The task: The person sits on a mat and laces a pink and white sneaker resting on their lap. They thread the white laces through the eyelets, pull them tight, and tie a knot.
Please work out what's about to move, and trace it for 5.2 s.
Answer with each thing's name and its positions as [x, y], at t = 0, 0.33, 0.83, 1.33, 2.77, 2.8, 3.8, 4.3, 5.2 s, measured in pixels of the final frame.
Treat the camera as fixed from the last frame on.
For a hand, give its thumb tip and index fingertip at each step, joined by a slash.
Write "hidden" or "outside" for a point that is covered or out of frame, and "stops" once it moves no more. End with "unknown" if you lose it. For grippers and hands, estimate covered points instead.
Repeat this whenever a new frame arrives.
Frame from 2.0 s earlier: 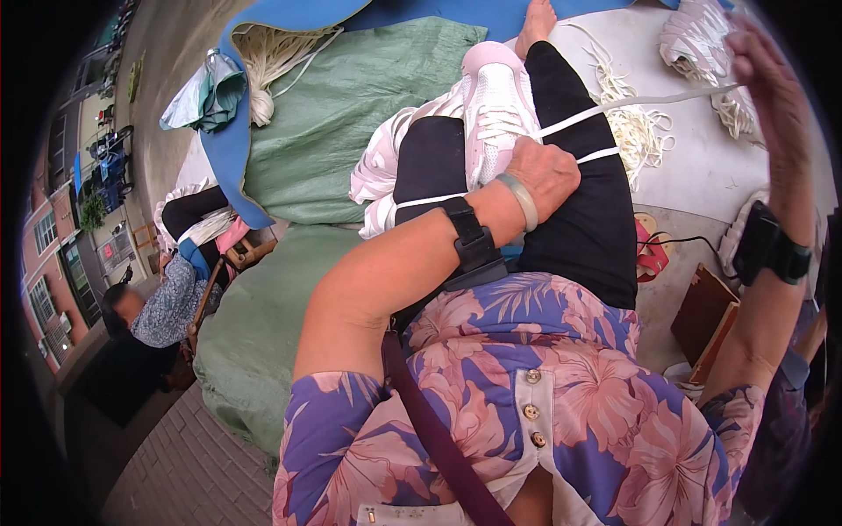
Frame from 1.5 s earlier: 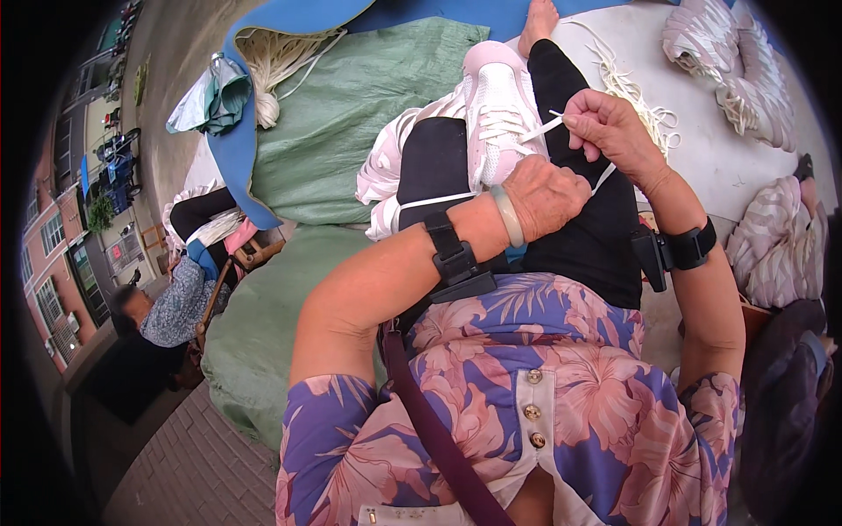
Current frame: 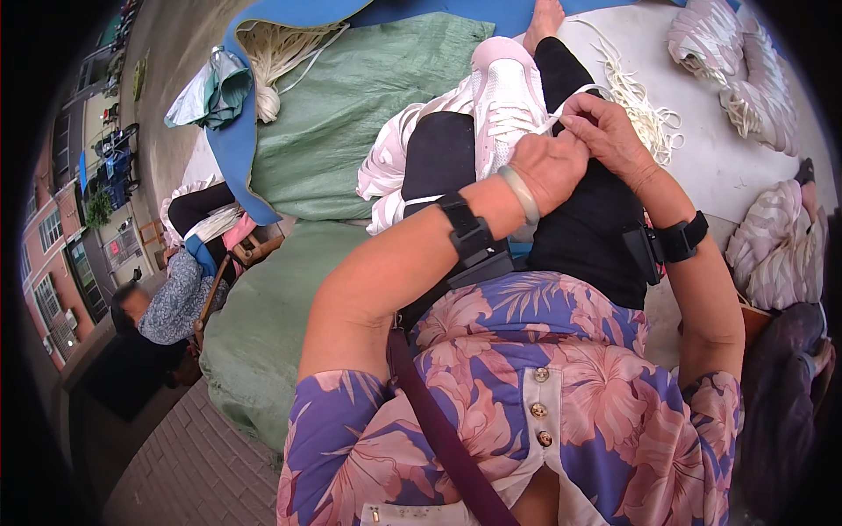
pink and white sneaker: [509, 112] [516, 134] [515, 133] [513, 134] [511, 131] [511, 130] [518, 129] stops
white shoelace: [537, 126] [545, 110] [537, 110] [530, 114] [527, 116] [527, 115] [517, 134] stops
left hand: [568, 161]/[573, 149] [537, 97]/[534, 104] [530, 72]/[534, 78] [521, 69]/[526, 75] [504, 149]/[498, 140] [505, 148]/[498, 140] [373, 168]/[369, 152] [475, 145]/[476, 144] [453, 157]/[456, 157]
right hand: [566, 120]/[568, 118] [545, 135]/[537, 129] [541, 139]/[534, 132] [534, 141]/[529, 131] [525, 134]/[517, 131] [525, 136]/[518, 132] [669, 172]/[663, 159] [564, 158]/[561, 151] [583, 167]/[578, 161]

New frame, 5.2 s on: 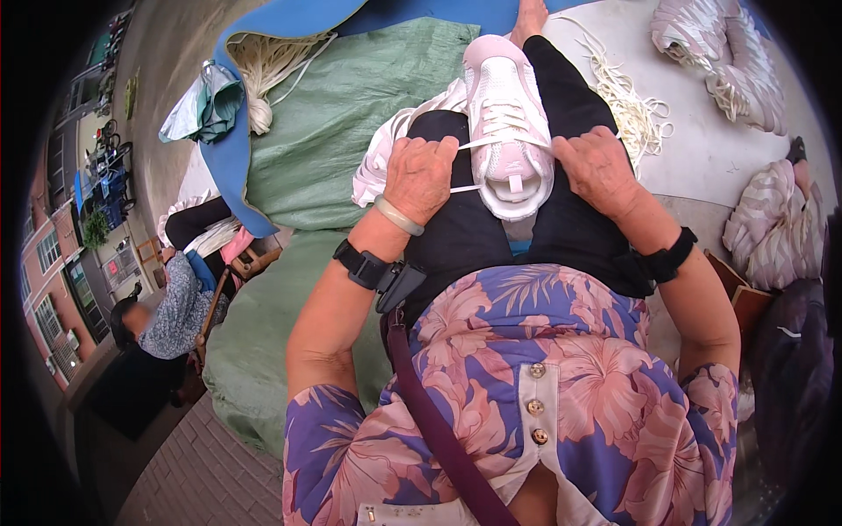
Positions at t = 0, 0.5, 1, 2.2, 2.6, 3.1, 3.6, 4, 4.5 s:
pink and white sneaker: [507, 126] [507, 126] [507, 126] [507, 126] [508, 125] [507, 124] [504, 115] [512, 111] [495, 112]
white shoelace: [505, 131] [506, 132] [508, 133] [512, 124] [512, 122] [508, 122] [525, 122] stops
left hand: [445, 158]/[448, 158] [291, 194]/[291, 194] [441, 170]/[437, 192] [459, 137]/[463, 148] [472, 138]/[474, 141] [476, 140]/[470, 150] [488, 156]/[472, 142] [492, 163]/[484, 144] [480, 145]/[477, 140]
right hand: [574, 160]/[568, 155] [746, 216]/[746, 206] [599, 168]/[599, 181] [546, 129]/[547, 127] [544, 139]/[544, 133] [538, 138]/[545, 127] [512, 170]/[507, 178] [504, 158]/[502, 151] [490, 142]/[490, 140]

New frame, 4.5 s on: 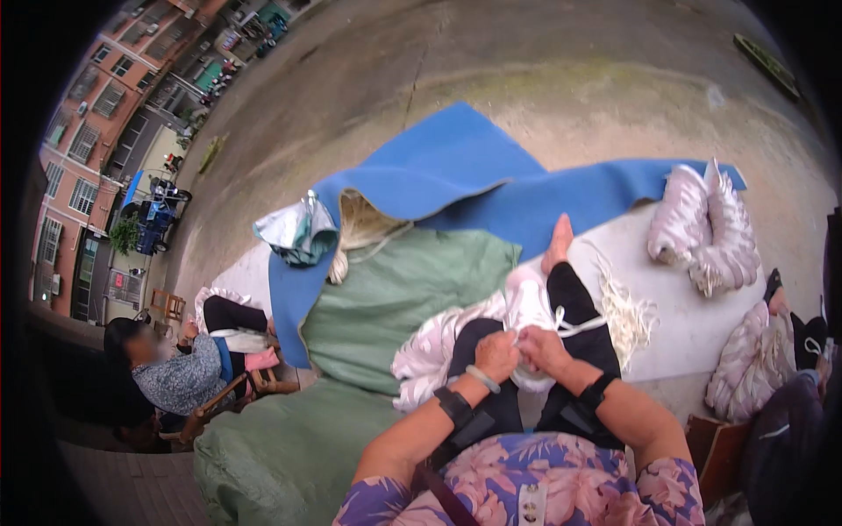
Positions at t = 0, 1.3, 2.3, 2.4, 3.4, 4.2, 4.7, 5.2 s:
left hand: [515, 342]/[513, 338] [480, 327]/[483, 311] [513, 337]/[512, 331] [514, 337]/[512, 332] [520, 319]/[525, 321] [520, 352]/[507, 334] [518, 349]/[513, 333] [535, 341]/[536, 333]
right hand: [522, 341]/[521, 340] [512, 345]/[520, 329] [553, 357]/[549, 360] [553, 357]/[548, 359] [673, 381]/[668, 384] [563, 366]/[570, 360] [578, 383]/[588, 382] [547, 350]/[554, 327]

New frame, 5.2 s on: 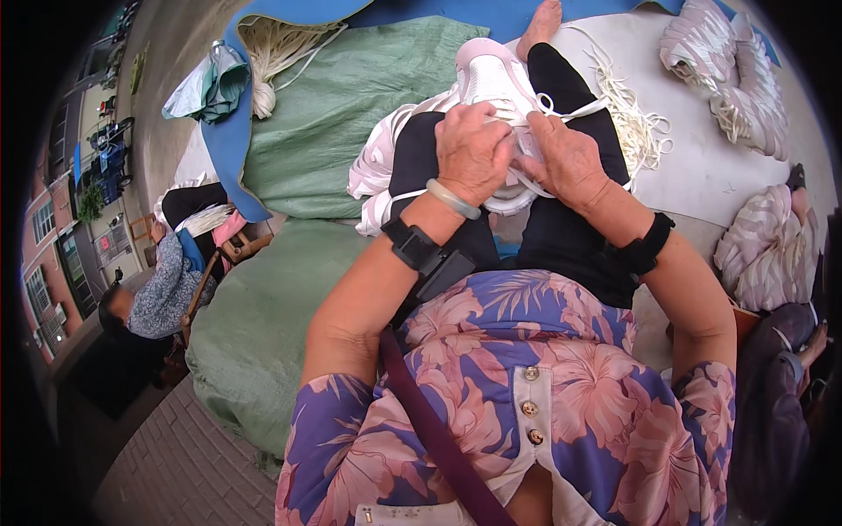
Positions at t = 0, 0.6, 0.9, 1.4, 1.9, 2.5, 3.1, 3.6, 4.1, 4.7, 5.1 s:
white shoelace: [518, 126] [530, 131] [528, 130] [501, 140] [512, 136] [512, 141] [498, 154] [498, 147] [509, 140] [505, 136] [496, 156]
left hand: [506, 142]/[506, 132] [523, 150]/[522, 143] [511, 149]/[511, 143] [348, 198]/[346, 192] [474, 156]/[470, 148] [461, 180]/[457, 176] [362, 262]/[357, 267] [362, 185]/[364, 171] [324, 185]/[322, 177] [479, 336]/[483, 339] [356, 247]/[348, 234]
right hand: [524, 156]/[533, 124] [534, 165]/[537, 149] [538, 168]/[549, 128] [541, 133]/[552, 127] [568, 98]/[563, 98] [563, 114]/[569, 139] [524, 166]/[533, 125] [542, 179]/[555, 152] [603, 161]/[600, 159] [519, 143]/[518, 134] [537, 102]/[535, 100]

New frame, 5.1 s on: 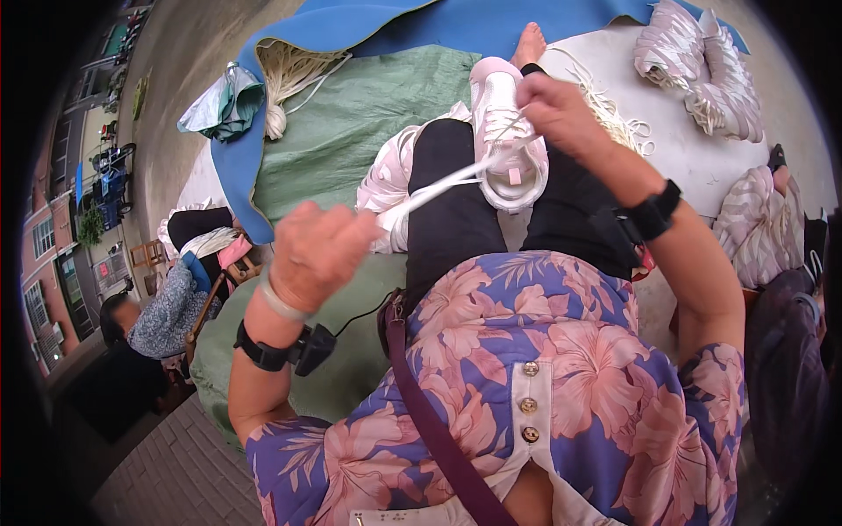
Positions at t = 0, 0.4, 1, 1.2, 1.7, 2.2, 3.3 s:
white shoelace: [495, 151] [505, 148] [503, 151] [500, 144] [502, 138] [502, 141] [499, 129]
left hand: [376, 236]/[369, 221] [304, 209]/[299, 208] [311, 210]/[303, 214] [318, 161]/[320, 177] [457, 141]/[457, 147] [459, 153]/[459, 160] [469, 148]/[468, 145]
right hand: [525, 108]/[523, 107] [651, 193]/[655, 186] [673, 195]/[669, 192] [667, 139]/[662, 141] [539, 147]/[538, 150] [537, 155]/[536, 157] [498, 168]/[493, 169]

